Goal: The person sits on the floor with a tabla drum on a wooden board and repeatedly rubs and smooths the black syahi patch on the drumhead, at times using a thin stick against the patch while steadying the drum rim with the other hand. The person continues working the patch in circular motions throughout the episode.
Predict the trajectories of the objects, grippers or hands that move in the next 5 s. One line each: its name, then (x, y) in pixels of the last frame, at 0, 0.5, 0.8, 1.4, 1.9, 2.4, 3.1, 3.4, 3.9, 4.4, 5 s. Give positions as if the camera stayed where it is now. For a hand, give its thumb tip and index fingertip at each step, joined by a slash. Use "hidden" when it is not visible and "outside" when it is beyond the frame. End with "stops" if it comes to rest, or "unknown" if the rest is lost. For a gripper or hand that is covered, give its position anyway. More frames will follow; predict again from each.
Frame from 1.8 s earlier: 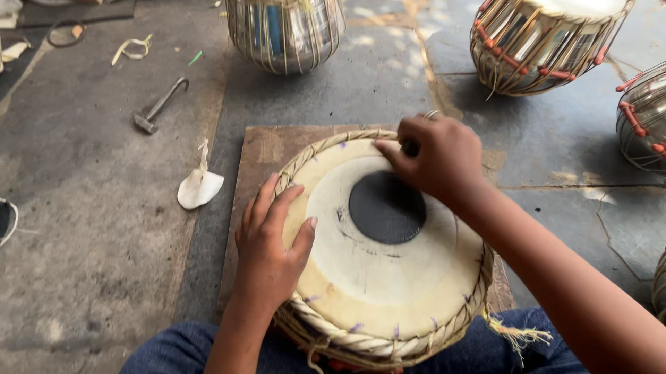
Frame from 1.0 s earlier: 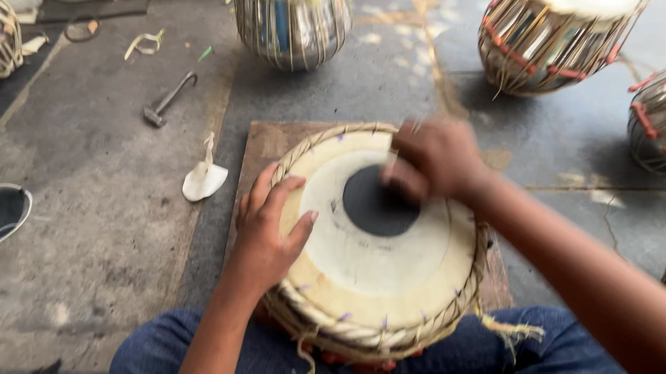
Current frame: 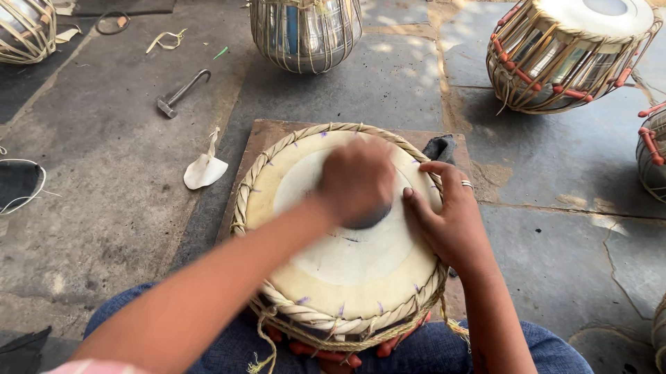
left hand: (392, 169)/(386, 165) (375, 159)/(354, 151) (381, 168)/(353, 151) (357, 175)/(347, 172) (398, 239)/(375, 214) (357, 130)/(324, 135) (401, 213)/(374, 197) (405, 248)/(381, 222) (389, 208)/(363, 192) (350, 152)/(323, 150) (389, 246)/(357, 231)

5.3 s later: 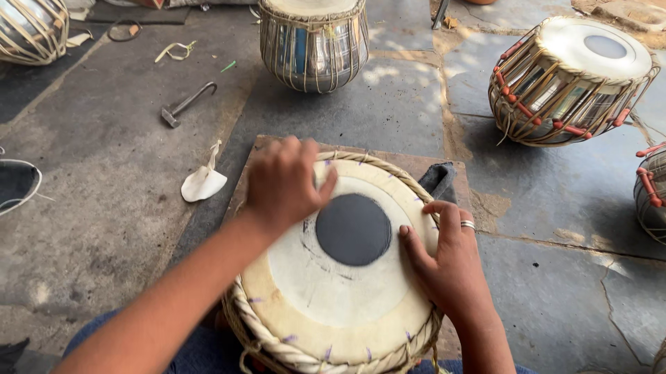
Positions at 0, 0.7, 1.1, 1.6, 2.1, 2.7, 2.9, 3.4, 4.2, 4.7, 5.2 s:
left hand: (348, 183)/(317, 186) (377, 199)/(348, 187) (360, 190)/(337, 182) (376, 178)/(350, 162) (394, 246)/(375, 221) (380, 205)/(363, 193) (395, 256)/(372, 234) (408, 245)/(389, 224) (395, 214)/(377, 188) (382, 157)/(354, 145) (418, 225)/(387, 210)
right hand: (405, 229)/(430, 210) (409, 225)/(431, 205) (408, 224)/(429, 203) (410, 225)/(431, 205) (406, 231)/(434, 208) (402, 242)/(424, 208) (401, 249)/(422, 211) (405, 247)/(422, 206) (405, 231)/(423, 203) (413, 226)/(428, 205) (415, 224)/(431, 208)

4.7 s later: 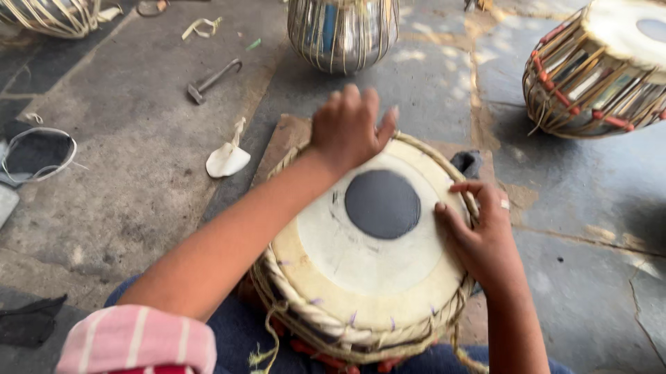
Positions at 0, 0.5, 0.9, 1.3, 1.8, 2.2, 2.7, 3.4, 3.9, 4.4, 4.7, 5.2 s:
smooth black polishing stone: hidden hidden hidden hidden hidden hidden hidden hidden (414, 280) (439, 152) (352, 233) (439, 163)
left hand: (410, 138)/(382, 126) (444, 209)/(413, 193) (446, 214)/(409, 192) (439, 211)/(403, 189) (454, 281)/(434, 252) (449, 218)/(425, 202) (441, 160)/(405, 143) (407, 151)/(378, 138) (400, 243)/(407, 203) (331, 176)/(324, 143) (332, 177)/(318, 150) (337, 177)/(323, 142)
right hand: (438, 210)/(454, 190) (440, 208)/(458, 193) (441, 207)/(457, 194) (441, 206)/(456, 194) (443, 208)/(459, 197) (445, 207)/(459, 198) (460, 201)/(468, 195) (469, 205)/(474, 194) (420, 284)/(418, 234) (404, 159)/(434, 168) (326, 241)/(352, 226) (387, 192)/(419, 193)

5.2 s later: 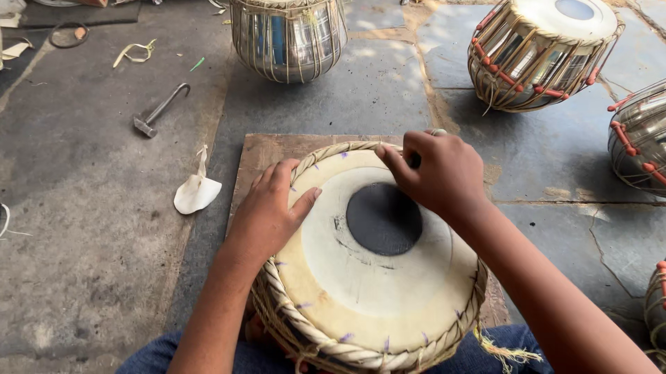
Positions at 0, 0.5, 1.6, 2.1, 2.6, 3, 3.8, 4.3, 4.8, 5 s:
smooth black polishing stone: (414, 160) hidden hidden (360, 328) (356, 180) (366, 172) (387, 157) (356, 340) (394, 192) (365, 285)
left hand: (317, 192)/(295, 158) (317, 194)/(291, 164) (317, 195)/(294, 164) (318, 197)/(296, 167) (318, 200)/(295, 163) (316, 199)/(294, 165) (302, 185)/(293, 165) stops
right hand: (369, 197)/(401, 191) (344, 266)/(372, 247) (356, 219)/(386, 214) (344, 289)/(364, 261) (332, 188)/(361, 167) (325, 180)/(356, 176) (349, 174)/(377, 170) (333, 337)/(359, 298) (365, 200)/(400, 197) (339, 275)/(372, 257)

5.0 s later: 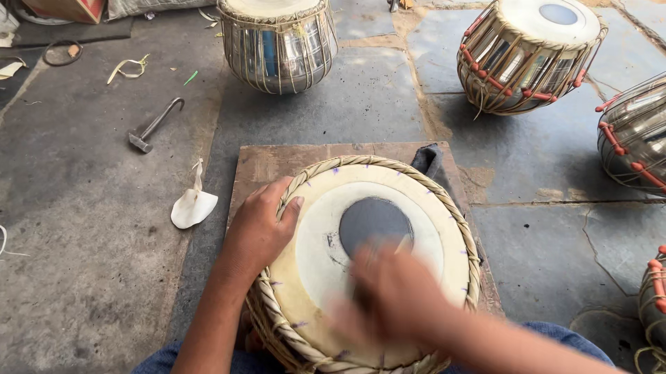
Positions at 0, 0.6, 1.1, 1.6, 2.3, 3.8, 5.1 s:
smooth black polishing stone: (361, 296) (343, 262) (331, 239) (343, 253) (365, 277) hidden hidden
left hand: (298, 201)/(287, 179) (295, 202)/(287, 173) (293, 202)/(284, 180) (296, 200)/(286, 175) (381, 274)/(368, 241) (354, 181)/(335, 177) (434, 319)/(453, 282)
right hand: (335, 287)/(367, 268) (283, 180)/(324, 179) (313, 245)/(344, 217) (321, 304)/(345, 275) (406, 225)/(425, 194) (406, 197)/(424, 180) (403, 200)/(420, 174)

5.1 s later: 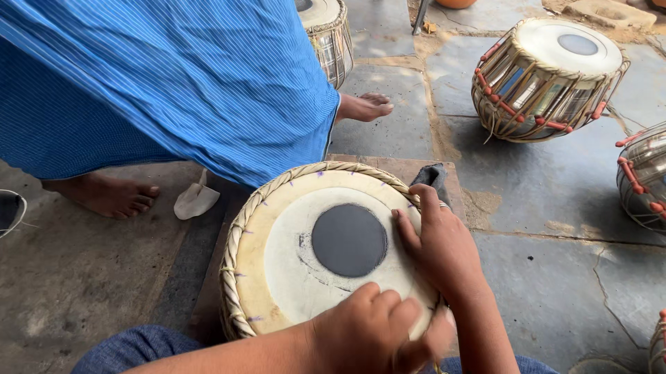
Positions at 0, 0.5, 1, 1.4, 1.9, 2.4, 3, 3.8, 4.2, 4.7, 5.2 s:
left hand: (415, 340)/(435, 302) (397, 254)/(394, 221) (381, 171)/(378, 146) (399, 195)/(400, 162) (402, 212)/(410, 191) (393, 189)/(396, 161) (391, 208)/(392, 192) (417, 280)/(403, 205) (398, 231)/(378, 176) (372, 190)/(342, 148) (399, 240)/(395, 194)
right hand: (397, 214)/(417, 190) (397, 213)/(413, 188) (404, 214)/(421, 189) (426, 206)/(419, 190) (429, 213)/(425, 198) (430, 209)/(423, 201) (421, 217)/(420, 201) stops

